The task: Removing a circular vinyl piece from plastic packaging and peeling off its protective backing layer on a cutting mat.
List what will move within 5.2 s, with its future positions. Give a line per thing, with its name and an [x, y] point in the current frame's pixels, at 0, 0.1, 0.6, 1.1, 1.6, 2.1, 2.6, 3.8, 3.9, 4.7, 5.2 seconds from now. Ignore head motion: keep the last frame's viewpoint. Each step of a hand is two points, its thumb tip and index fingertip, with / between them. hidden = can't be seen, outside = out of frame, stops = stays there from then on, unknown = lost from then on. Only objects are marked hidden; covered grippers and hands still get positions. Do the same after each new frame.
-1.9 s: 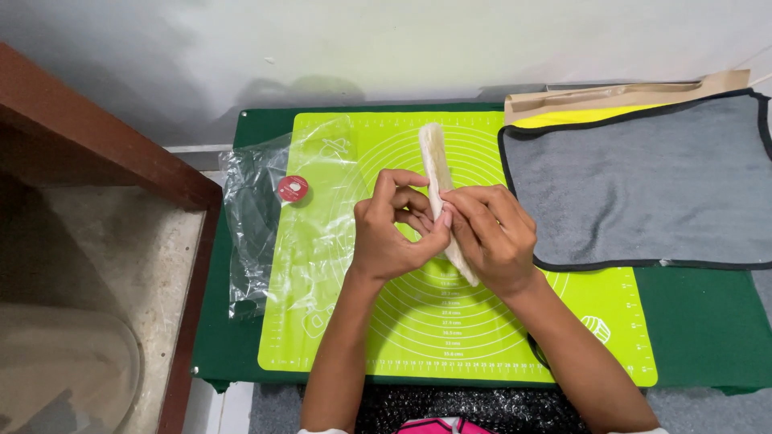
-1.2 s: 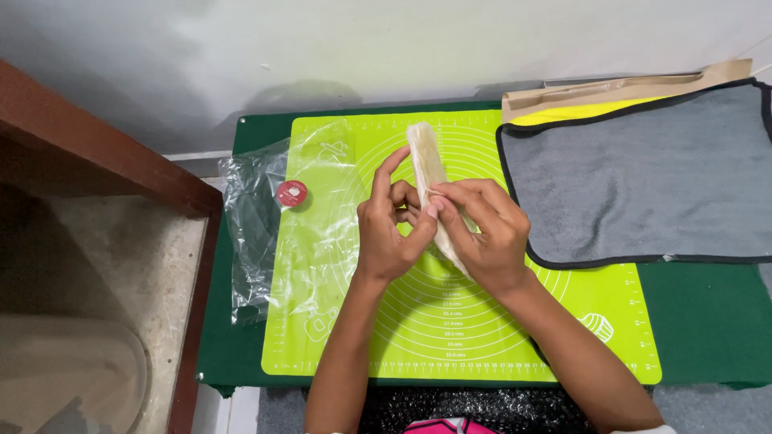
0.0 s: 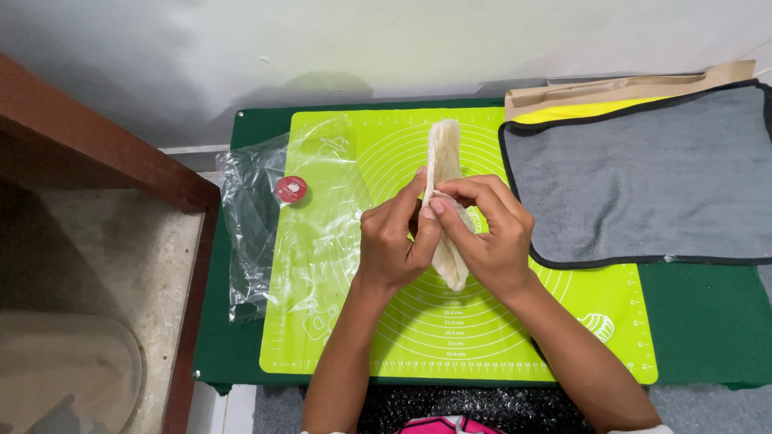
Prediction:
round cream-colored disc stack: [442, 203] [442, 202] [442, 203] [442, 206] [436, 209] [439, 210] [438, 211] [434, 213] [433, 213] [427, 213] [426, 222]
left hand: [423, 210]/[425, 177] [420, 209]/[425, 177] [435, 212]/[430, 179] [429, 201]/[428, 185] [414, 194]/[421, 188] [420, 196]/[427, 191] [419, 199]/[428, 197] [414, 195]/[411, 170] [413, 198]/[412, 172] [403, 196]/[406, 176] [403, 213]/[403, 191]
right hand: [438, 197]/[441, 186] [436, 196]/[439, 187] [446, 189]/[444, 183] [451, 188]/[448, 187] [445, 189]/[443, 189] [451, 185]/[447, 184] [456, 179]/[455, 177] [435, 186]/[443, 178] [444, 179]/[445, 177] [473, 170]/[470, 169] [420, 190]/[440, 167]

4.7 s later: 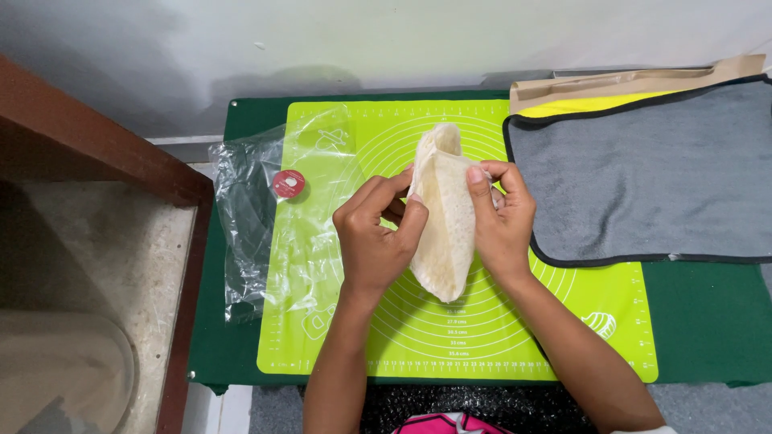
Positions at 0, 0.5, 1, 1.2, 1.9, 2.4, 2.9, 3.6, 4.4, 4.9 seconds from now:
round cream-colored disc stack: [434, 213] [433, 223] [425, 229] [423, 230] [416, 233] [416, 239] [417, 241] [411, 241] stops
thin translucent backing sheet: [458, 207] [451, 216] [450, 217] [444, 228] [440, 229] [439, 236] [438, 241] [434, 242] [434, 246] [431, 248]
left hand: [409, 196]/[412, 175] [409, 214]/[409, 190] [412, 198]/[394, 158] [408, 190]/[413, 180] [402, 186]/[403, 204] [398, 199]/[398, 185] [402, 188]/[398, 179] [406, 177]/[401, 189] [406, 179]/[400, 200] [412, 177]/[401, 205]
right hand: [480, 167]/[477, 166] [426, 189]/[447, 165] [420, 184]/[432, 179] [429, 181]/[437, 181] [429, 185]/[438, 186] [417, 196]/[436, 177] [429, 188]/[430, 189] [442, 192]/[439, 192] [414, 196]/[433, 179] [442, 185]/[439, 184]

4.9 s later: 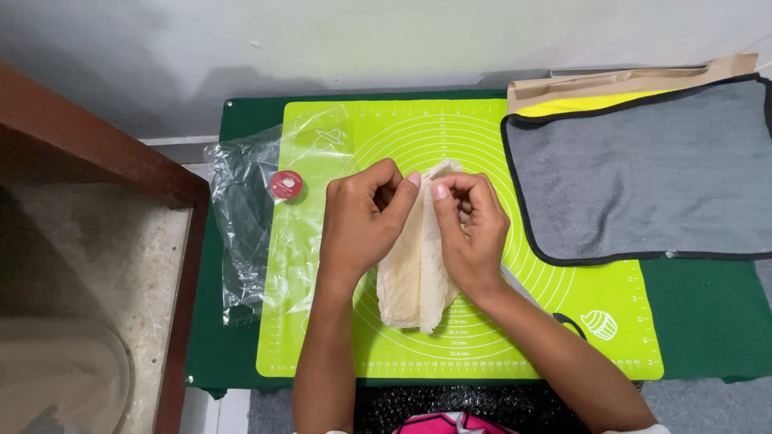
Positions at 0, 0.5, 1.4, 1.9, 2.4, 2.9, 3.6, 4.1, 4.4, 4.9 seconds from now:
left hand: [413, 177]/[401, 206] [412, 187]/[400, 199] [414, 194]/[407, 188] [412, 183]/[408, 201] [421, 199]/[409, 199] [414, 189]/[403, 202] [410, 192]/[400, 199] [415, 195]/[399, 200] [411, 186]/[401, 204] [412, 181]/[401, 193]
right hand: [442, 185]/[439, 184] [437, 183]/[437, 185] [433, 190]/[430, 189] [442, 186]/[436, 188] [429, 184]/[431, 189] [429, 192]/[427, 188] [437, 193]/[435, 187] [432, 202]/[434, 198] [436, 203]/[437, 197] [428, 195]/[432, 188]

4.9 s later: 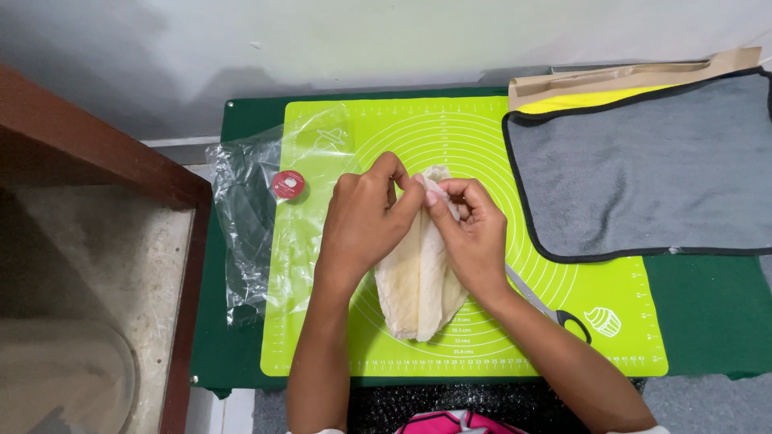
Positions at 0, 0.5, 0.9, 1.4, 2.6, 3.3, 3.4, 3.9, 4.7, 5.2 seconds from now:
round cream-colored disc stack: [414, 254] [412, 256] [411, 256] [409, 257] [414, 255] [412, 250] [412, 252] [422, 248] [427, 244] [429, 242]
thin translucent backing sheet: [432, 256] [431, 255] [434, 250] [427, 255] [438, 251] [444, 248] [447, 254] [466, 249] [477, 251] [487, 246]
left hand: [414, 180]/[403, 192] [412, 186]/[414, 200] [407, 185]/[412, 200] [414, 194]/[407, 201] [410, 196]/[407, 199] [393, 235]/[383, 184] [393, 237]/[383, 184] [398, 233]/[386, 183] [401, 229]/[386, 178] [404, 225]/[389, 175]
right hand: [430, 194]/[434, 188] [430, 198]/[436, 183] [446, 194]/[444, 189] [429, 211]/[436, 208] [453, 227]/[450, 224] [448, 263]/[446, 249] [457, 263]/[455, 253] [486, 248]/[488, 242] [495, 285]/[505, 256] [517, 253]/[518, 231]

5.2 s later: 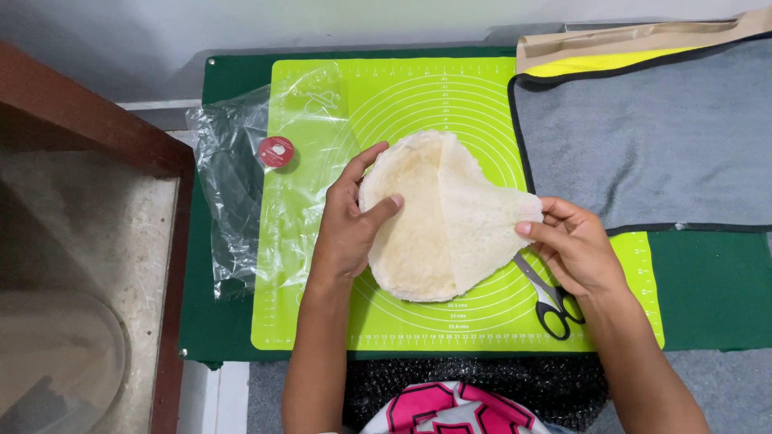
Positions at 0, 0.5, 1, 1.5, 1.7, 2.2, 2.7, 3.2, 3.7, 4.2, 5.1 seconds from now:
round cream-colored disc stack: [426, 216] [426, 213] [426, 219] [426, 215] [425, 215] [419, 199] [433, 208] [428, 202] [432, 201] [426, 199] [422, 195]
thin translucent backing sheet: [486, 221] [475, 224] [482, 225] [488, 221] [491, 221] [487, 215] [500, 226] [497, 216] [498, 212] [494, 206] [497, 203]
left hand: [400, 198]/[384, 143] [399, 197]/[384, 144] [400, 238]/[369, 133] [399, 235]/[383, 132] [398, 234]/[382, 132] [412, 235]/[380, 180] [451, 287]/[427, 213] [441, 276]/[415, 203] [445, 276]/[417, 202] [431, 270]/[407, 199] [418, 261]/[400, 195]
right hand: [518, 228]/[520, 205] [482, 263]/[489, 220] [494, 232]/[502, 204] [506, 227]/[512, 199] [511, 225]/[518, 198] [500, 237]/[494, 209] [484, 266]/[494, 223] [489, 260]/[495, 215] [489, 249]/[498, 216] [493, 239]/[498, 210] [510, 222]/[509, 189]

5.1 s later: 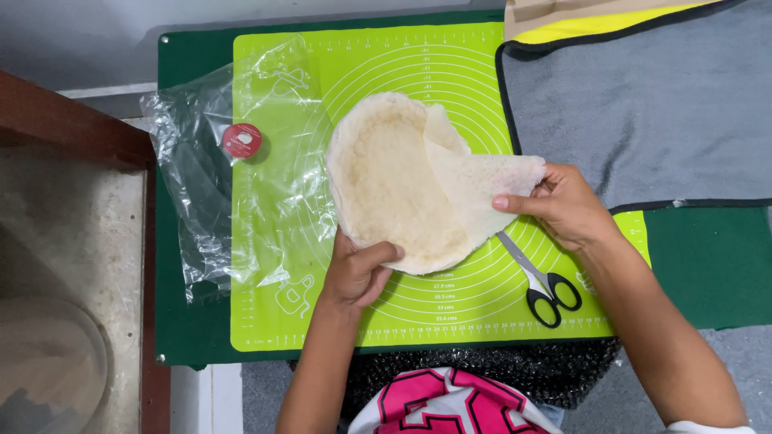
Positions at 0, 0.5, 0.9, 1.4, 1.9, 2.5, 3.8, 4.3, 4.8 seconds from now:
round cream-colored disc stack: [403, 183] [398, 181] [395, 179] [384, 189] [375, 200] [366, 212] [365, 218] [363, 226] [362, 225]
thin translucent backing sheet: [484, 187] [480, 185] [479, 182] [473, 183] [467, 192] [474, 199] [484, 212] [480, 220] [476, 220]
left hand: [400, 254]/[379, 184] [416, 262]/[381, 189] [416, 257]/[381, 193] [383, 266]/[365, 197] [376, 259]/[357, 195] [362, 268]/[346, 204] [374, 266]/[346, 222] [377, 279]/[343, 229] [355, 278]/[294, 233]
right hand: [498, 207]/[497, 172] [471, 221]/[475, 173] [476, 209]/[484, 169] [480, 205]/[484, 167] [479, 197]/[478, 169] [490, 186]/[492, 169] [489, 206]/[496, 186] [484, 205]/[492, 194] [522, 172]/[489, 192]

